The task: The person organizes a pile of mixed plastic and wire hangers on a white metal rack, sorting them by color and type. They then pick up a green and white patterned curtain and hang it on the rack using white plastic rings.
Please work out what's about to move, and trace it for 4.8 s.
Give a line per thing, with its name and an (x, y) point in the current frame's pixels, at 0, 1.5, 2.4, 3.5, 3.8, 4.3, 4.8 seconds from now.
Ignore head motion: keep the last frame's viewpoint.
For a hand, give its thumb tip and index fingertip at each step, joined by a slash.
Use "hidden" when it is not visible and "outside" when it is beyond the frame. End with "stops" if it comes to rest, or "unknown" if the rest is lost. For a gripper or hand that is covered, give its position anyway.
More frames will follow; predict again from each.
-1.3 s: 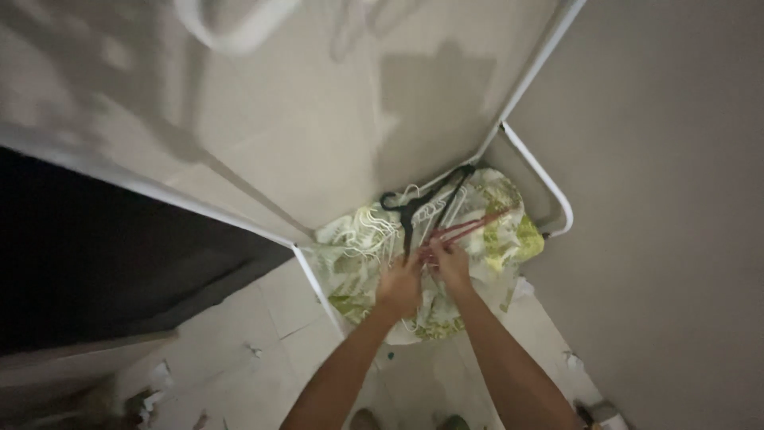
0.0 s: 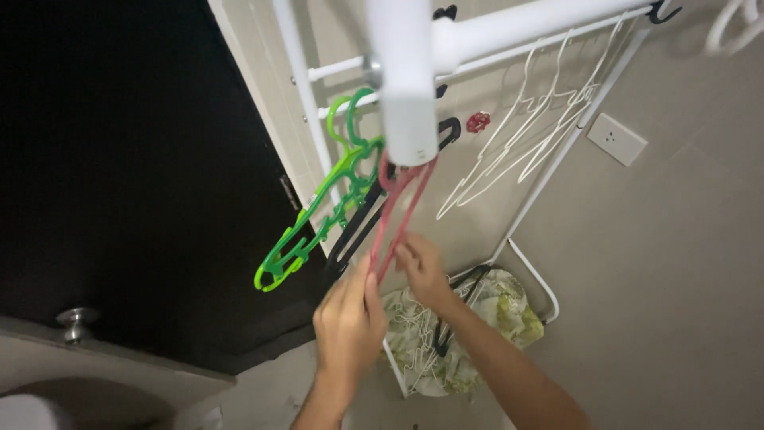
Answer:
pink plastic hanger: (400, 203) (418, 169) stops
black plastic hanger: (454, 308) (454, 308) (448, 295) (466, 261) (427, 275) (382, 216) (385, 167)
left hand: (372, 277)/(366, 256) (449, 280)/(449, 270) (448, 340)/(444, 328) (410, 302)/(414, 288) (371, 322)/(370, 314) (304, 306)/(301, 294) (320, 233)/(319, 220)
right hand: (399, 248)/(396, 247) (448, 276)/(436, 273) (449, 326)/(447, 324) (459, 274)/(478, 252) (431, 274)/(435, 271) (394, 220)/(412, 190) (389, 183)/(413, 133)

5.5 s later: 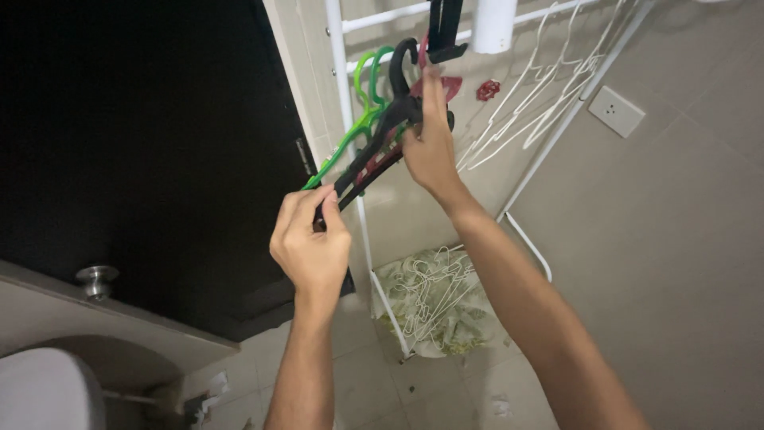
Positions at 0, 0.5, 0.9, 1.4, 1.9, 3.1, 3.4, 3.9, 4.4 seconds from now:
pink plastic hanger: (412, 113) (375, 118) (403, 123) stops
black plastic hanger: (388, 137) (384, 132) (388, 141) (414, 132) stops
white wire hanger: hidden hidden hidden hidden (458, 293) (451, 299) (450, 289) (469, 232) (473, 151)
left hand: (328, 195)/(326, 185) (330, 182)/(330, 171) (348, 191)/(346, 180) (447, 247)/(452, 236) (436, 300)/(437, 294) (428, 330)/(417, 331) (422, 316)/(422, 326) (435, 274)/(438, 272) (429, 205)/(428, 204)
right hand: (412, 126)/(431, 64) (396, 128)/(411, 72) (399, 148)/(408, 95) (414, 230)/(416, 206) (451, 295)/(447, 281) (441, 329)/(442, 312) (444, 315)/(449, 297) (463, 255)/(464, 245) (464, 203)/(471, 179)

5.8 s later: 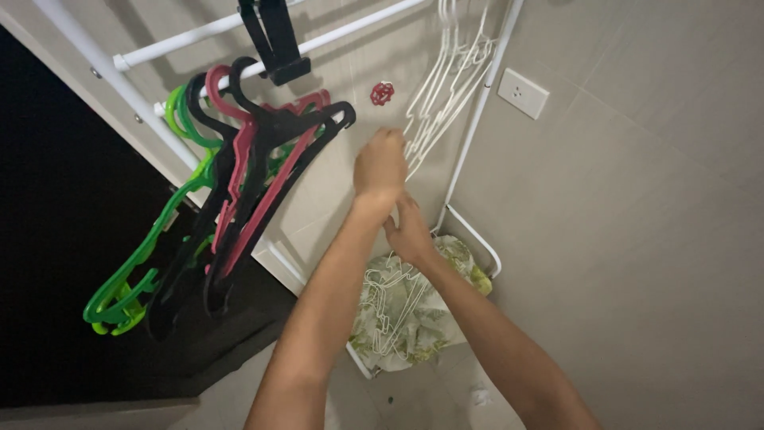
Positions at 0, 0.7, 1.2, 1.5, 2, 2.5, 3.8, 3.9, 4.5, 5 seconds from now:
white wire hanger: (430, 102) (369, 33) (369, 33) (369, 33) (369, 33) (369, 33) (369, 33) (369, 33) (369, 33) hidden
white wire hanger: hidden hidden (399, 304) (399, 304) (396, 298) (387, 239) (359, 46) (371, 48) (365, 75) (365, 75)
left hand: (395, 145)/(400, 143) (384, 206)/(363, 189) (378, 345)/(375, 339) (374, 351)/(366, 345) (377, 334)/(379, 340) (366, 291)/(364, 299) (321, 143)/(325, 138) (337, 133)/(335, 139) (348, 181)/(331, 162) (362, 314)/(358, 313)
right hand: (387, 216)/(391, 187) (413, 227)/(416, 206) (402, 313)/(401, 302) (394, 328)/(393, 314) (397, 318)/(395, 310) (392, 276)/(394, 270) (339, 169)/(344, 136) (339, 170)/(351, 133) (377, 226)/(368, 202) (399, 306)/(395, 284)

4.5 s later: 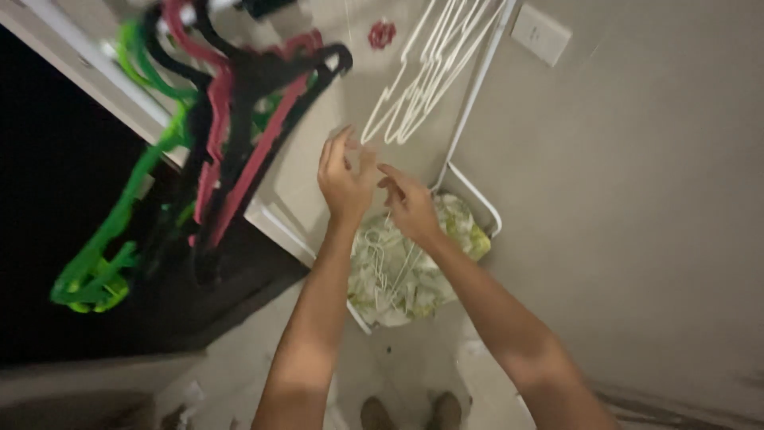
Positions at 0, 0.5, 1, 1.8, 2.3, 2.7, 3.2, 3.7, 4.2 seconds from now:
white wire hanger: hidden (391, 257) (394, 258) (391, 244) (404, 206) (369, 164) (359, 36) (391, 25) (425, 10)
left hand: (369, 146)/(352, 127) (372, 268)/(367, 267) (380, 303)/(371, 295) (380, 298)/(376, 285) (361, 284)/(366, 266) (322, 257)/(327, 236) (282, 168)/(286, 137) (311, 126)/(312, 102) (362, 132)/(363, 92)
right hand: (393, 188)/(384, 165) (406, 261)/(403, 241) (404, 285)/(401, 263) (409, 277)/(408, 265) (408, 237)/(412, 222) (357, 206)/(372, 179) (301, 165)/(341, 114) (328, 124)/(348, 95) (372, 139)/(357, 128)

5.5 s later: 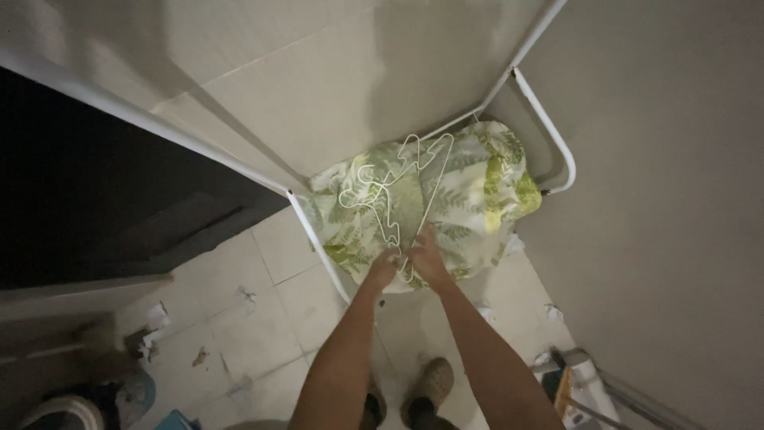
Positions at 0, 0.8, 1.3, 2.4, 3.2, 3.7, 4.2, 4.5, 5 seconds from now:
white wire hanger: (408, 197) (415, 190) (429, 112) hidden hidden hidden hidden hidden hidden
white wire hanger: (392, 197) (392, 197) (392, 197) (392, 197) (392, 197) (392, 197) (392, 197) (389, 228) (393, 229)
left hand: (400, 263)/(400, 250) (398, 253)/(397, 248) (333, 250)/(343, 248) unknown
right hand: (405, 248)/(416, 215) (418, 231)/(439, 217) (394, 194)/(413, 168) outside (389, 24)/(341, 30) (430, 160)/(411, 154) (403, 247)/(412, 232) (396, 261)/(397, 255) (415, 256)/(413, 248)

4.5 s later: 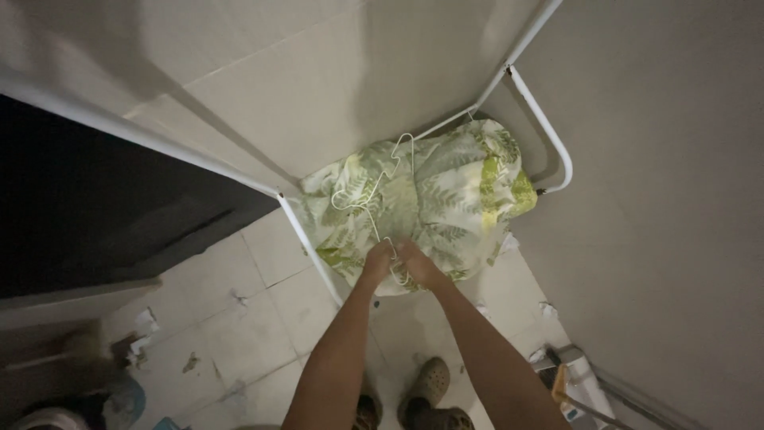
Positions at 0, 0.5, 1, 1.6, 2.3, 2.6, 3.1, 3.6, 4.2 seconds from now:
white wire hanger: (389, 209) (392, 210) (418, 193) (266, 76) hidden hidden hidden outside outside
left hand: (391, 245)/(395, 243) (392, 227)/(387, 221) (395, 221)/(403, 211) (193, 171)/(224, 137) unknown
right hand: (396, 242)/(397, 237) (415, 237)/(413, 230) (424, 223)/(442, 202) (323, 188)/(325, 152) unknown

